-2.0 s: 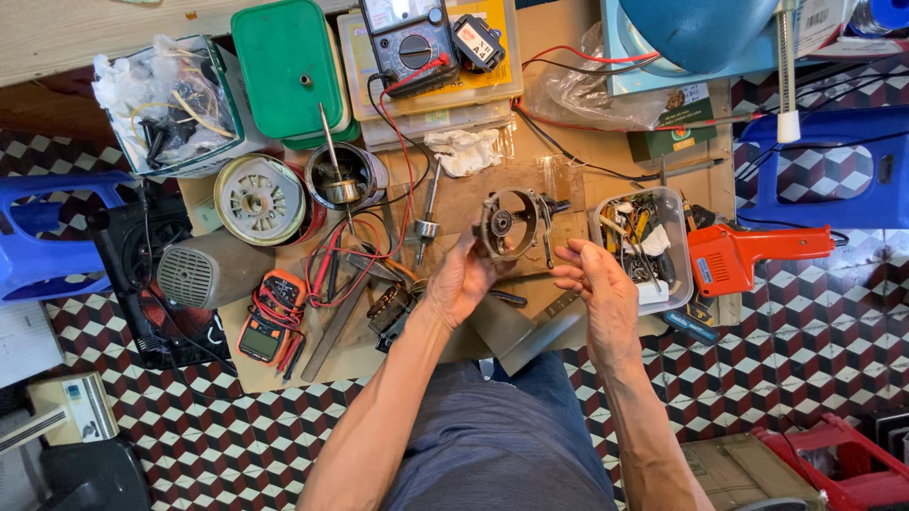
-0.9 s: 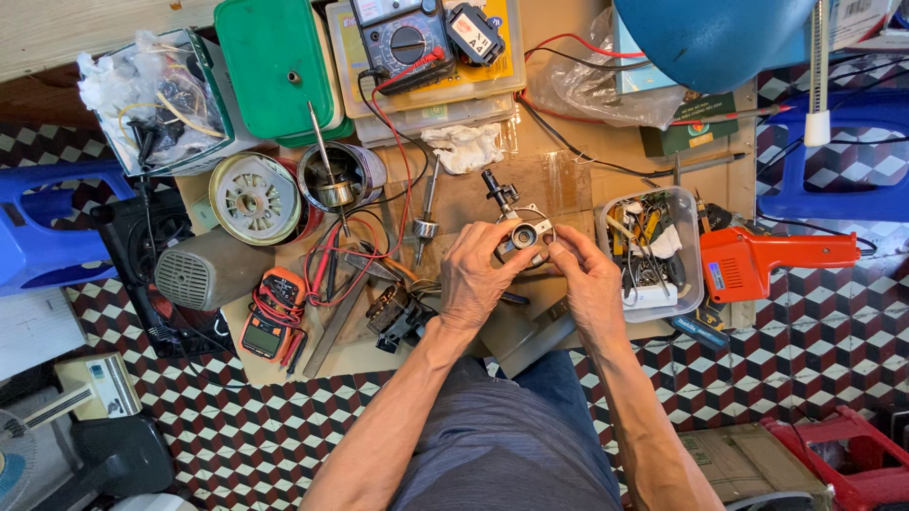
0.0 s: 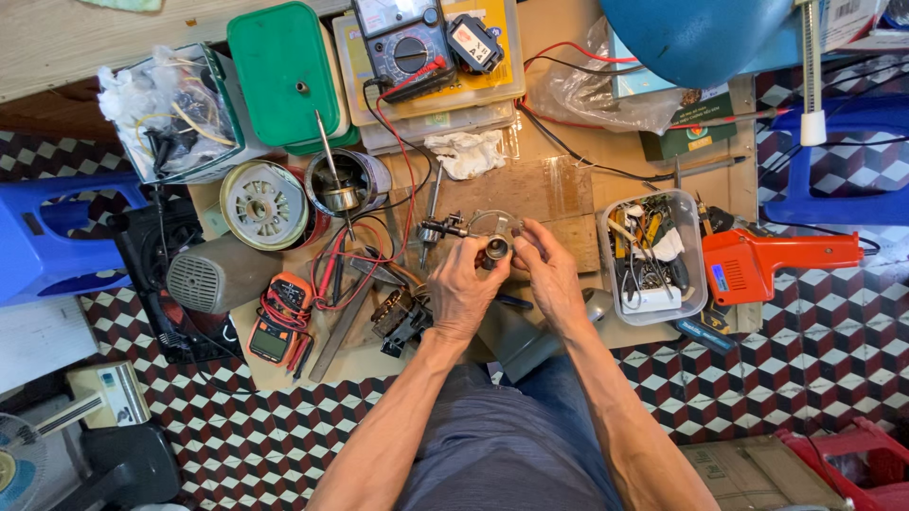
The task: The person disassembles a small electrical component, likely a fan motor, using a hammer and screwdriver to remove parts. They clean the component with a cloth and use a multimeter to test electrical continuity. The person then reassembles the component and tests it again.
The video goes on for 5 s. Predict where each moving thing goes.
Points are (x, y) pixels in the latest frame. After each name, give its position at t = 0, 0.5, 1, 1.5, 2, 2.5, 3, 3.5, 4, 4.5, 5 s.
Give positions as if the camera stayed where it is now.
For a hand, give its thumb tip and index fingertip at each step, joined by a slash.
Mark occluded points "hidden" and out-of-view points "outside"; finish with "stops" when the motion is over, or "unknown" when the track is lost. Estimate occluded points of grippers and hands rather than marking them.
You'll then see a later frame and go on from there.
round metal motor end housing: (494, 244) (510, 249) (509, 240) (508, 236) (509, 231) (517, 225) stops
bunch of yellow-handled pliers and small tools: (646, 241) (646, 241) (646, 241) (646, 241) (646, 241) (649, 246) (676, 235) (686, 241) (704, 255) (719, 258) (732, 267)
left hand: (506, 255)/(487, 245) (521, 261)/(504, 250) (515, 256)/(502, 233) (508, 249)/(500, 231) (514, 242)/(493, 228) (511, 302)/(495, 278) (548, 316)/(531, 294) (603, 294)/(603, 274) (600, 282)/(595, 277) (619, 259)/(616, 243) (606, 245)/(597, 241)
right hand: (521, 243)/(523, 225) (531, 254)/(541, 233) (547, 274)/(557, 252) (576, 304)/(579, 283) (644, 354)/(647, 333) (610, 270)/(633, 271) (656, 257)/(659, 267) (669, 263)/(671, 276) (686, 276)/(687, 294) (692, 285)/(692, 303) (702, 295)/(697, 312)

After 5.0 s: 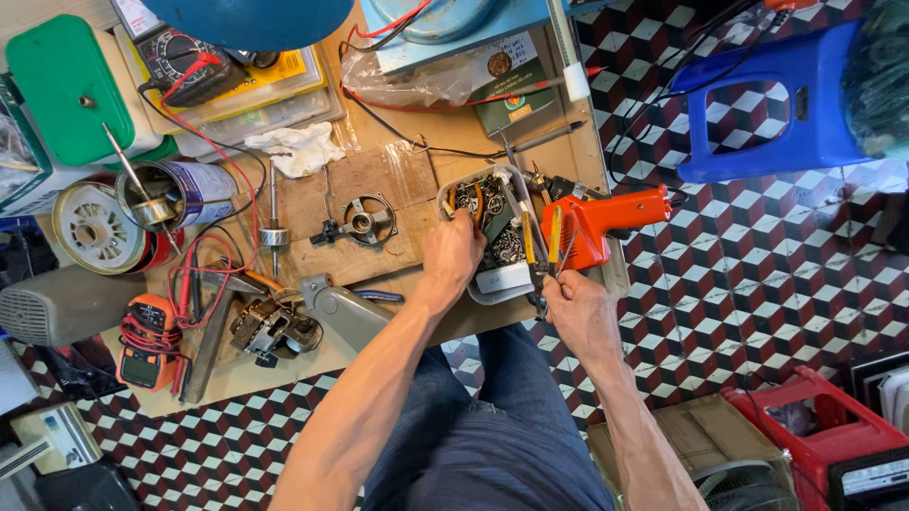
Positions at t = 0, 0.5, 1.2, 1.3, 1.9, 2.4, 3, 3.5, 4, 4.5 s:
small white rectangular box: (503, 280) (503, 280) (486, 258) (464, 237) (443, 254) (436, 277) (440, 280) (447, 281) (450, 282) (465, 281)
bunch of yellow-handled pliers and small tools: (544, 250) (504, 223) (543, 223) (547, 220) (508, 232) (498, 233) (469, 217) stops
small black-handled pointed tool: hidden hidden hidden hidden hidden hidden (465, 255) (474, 247) (499, 251) (525, 245)
left hand: (475, 232)/(467, 230) (450, 230)/(454, 238) (483, 270)/(469, 265) (467, 252)/(453, 252) (446, 264)/(438, 268) (438, 282)/(434, 287) (443, 288)/(438, 292) (450, 288)/(444, 293) (452, 289)/(447, 295) (467, 288)/(462, 292)
right hand: (546, 279)/(547, 297) (512, 250)/(524, 263) (554, 250)/(558, 266) (557, 252)/(560, 270) (517, 259)/(527, 268) (519, 254)/(527, 235) (474, 280)/(477, 251) (488, 274)/(495, 253) (488, 260)/(513, 265) (515, 263)/(535, 266)

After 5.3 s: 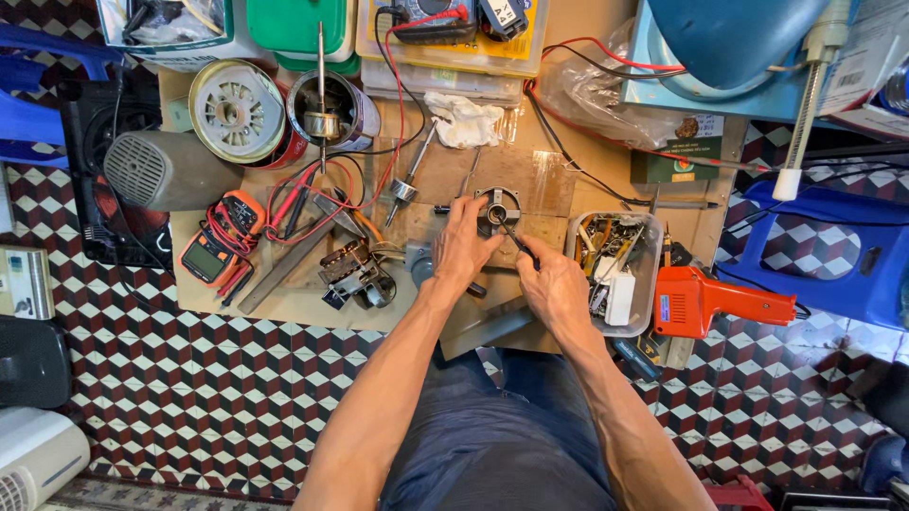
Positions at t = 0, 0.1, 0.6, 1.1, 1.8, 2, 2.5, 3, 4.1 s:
small black-handled pointed tool: (520, 244) (516, 239) (516, 234) (517, 233) (518, 231) (518, 234) (591, 248) hidden hidden
left hand: (500, 238)/(484, 199) (501, 237)/(484, 200) (502, 230)/(487, 207) (505, 230)/(486, 206) (504, 229)/(487, 206) (504, 231)/(488, 209) (511, 227)/(489, 198) (463, 170)/(467, 169) outside
right hand: (524, 254)/(523, 237) (523, 250)/(522, 235) (517, 238)/(518, 229) (520, 237)/(519, 227) (518, 235)/(518, 226) (519, 237)/(519, 230) (584, 270)/(593, 257) (574, 261)/(597, 231) outside

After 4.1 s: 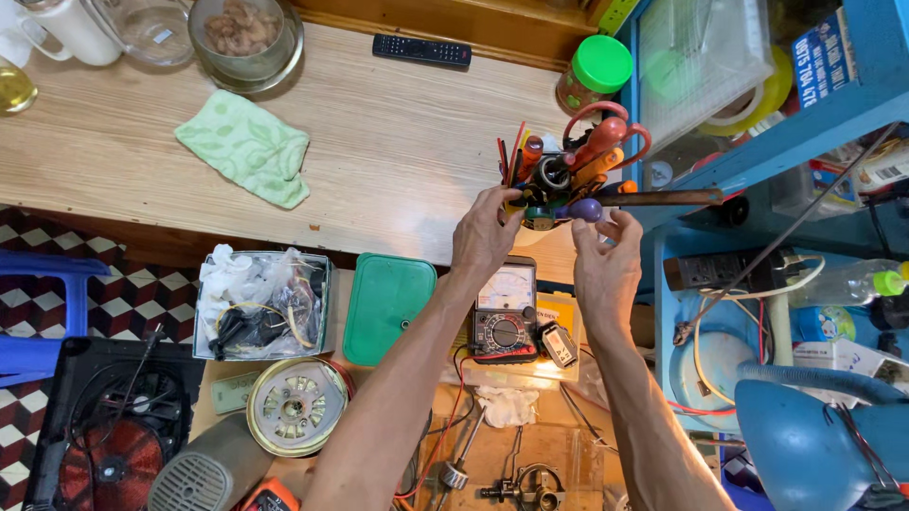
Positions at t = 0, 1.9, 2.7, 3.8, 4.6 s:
red-handled screwdriver: (596, 146) outside outside outside outside
left hand: (520, 216)/(515, 194) outside/(635, 505) outside outside outside
right hand: (579, 223)/(611, 213) outside outside outside outside

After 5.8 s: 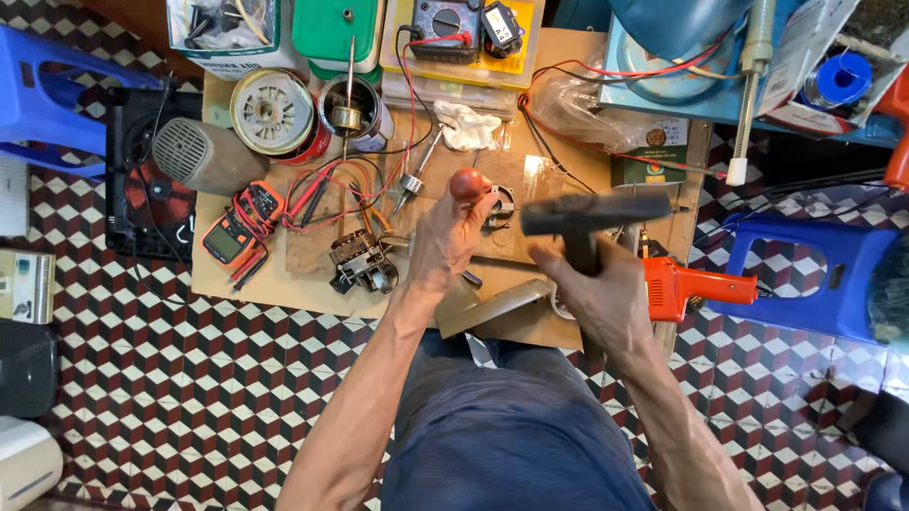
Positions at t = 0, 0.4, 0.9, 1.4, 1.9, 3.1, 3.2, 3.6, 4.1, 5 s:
hammer with dark handle: (588, 270) (522, 183) (511, 168) (652, 230) (665, 298) (633, 293) (632, 285) (595, 194) (609, 200) (614, 204)
red-handled screwdriver: (472, 192) (469, 194) (466, 196) (464, 198) (452, 199) (466, 194) (468, 195) (474, 195) stops
left hand: (492, 203)/(485, 186) (494, 200)/(490, 188) (493, 209)/(493, 200) (490, 205)/(487, 201) (487, 201)/(485, 201) (488, 203)/(486, 202) (490, 203)/(486, 200) (493, 204)/(490, 204) stops
right hand: (538, 252)/(556, 274) (482, 185)/(490, 164) (486, 176)/(491, 163) (604, 216)/(609, 191) (627, 289)/(629, 290) (598, 292)/(600, 285) (599, 281)/(601, 272) (566, 199)/(566, 165) (540, 190)/(547, 150) (538, 179)/(544, 159)

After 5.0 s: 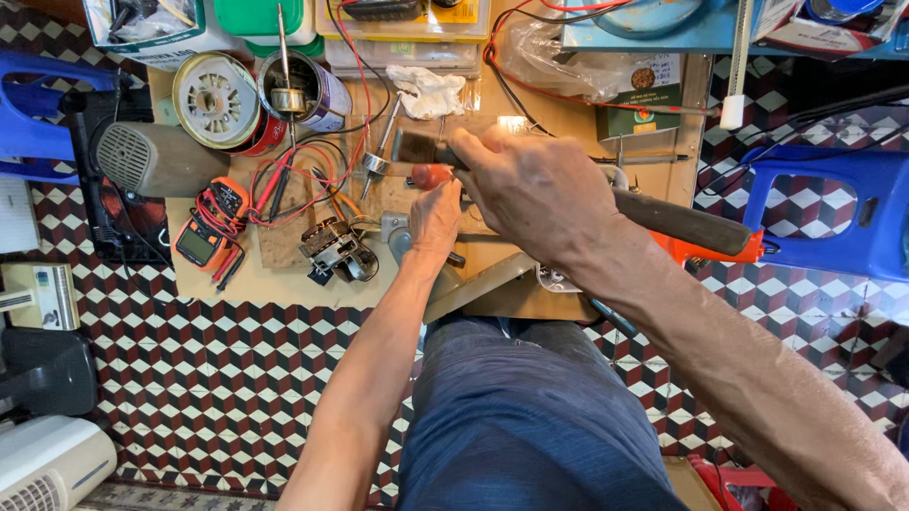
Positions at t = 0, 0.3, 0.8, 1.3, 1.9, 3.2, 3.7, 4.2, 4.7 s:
hammer with dark handle: (554, 192) (547, 181) (494, 210) (528, 219) (529, 215) (501, 199) (494, 179) (511, 169) (515, 167)
red-handled screwdriver: (439, 176) (436, 177) (434, 178) (413, 186) (409, 185) (440, 181) (440, 172) (436, 155) (433, 153)
left hand: (457, 183)/(457, 187) (458, 183)/(459, 176) (452, 183)/(455, 174) (446, 177)/(449, 174) (444, 187)/(446, 189) (452, 202)/(466, 173) (450, 195)/(467, 171) (452, 185)/(460, 169) (452, 183)/(461, 167)
right hand: (461, 171)/(466, 144) (475, 169)/(474, 133) (481, 203)/(485, 187) (512, 208)/(516, 190) (509, 207)/(517, 183) (466, 195)/(457, 150) (436, 162)/(432, 120) (473, 162)/(480, 117) (481, 164)/(484, 122)

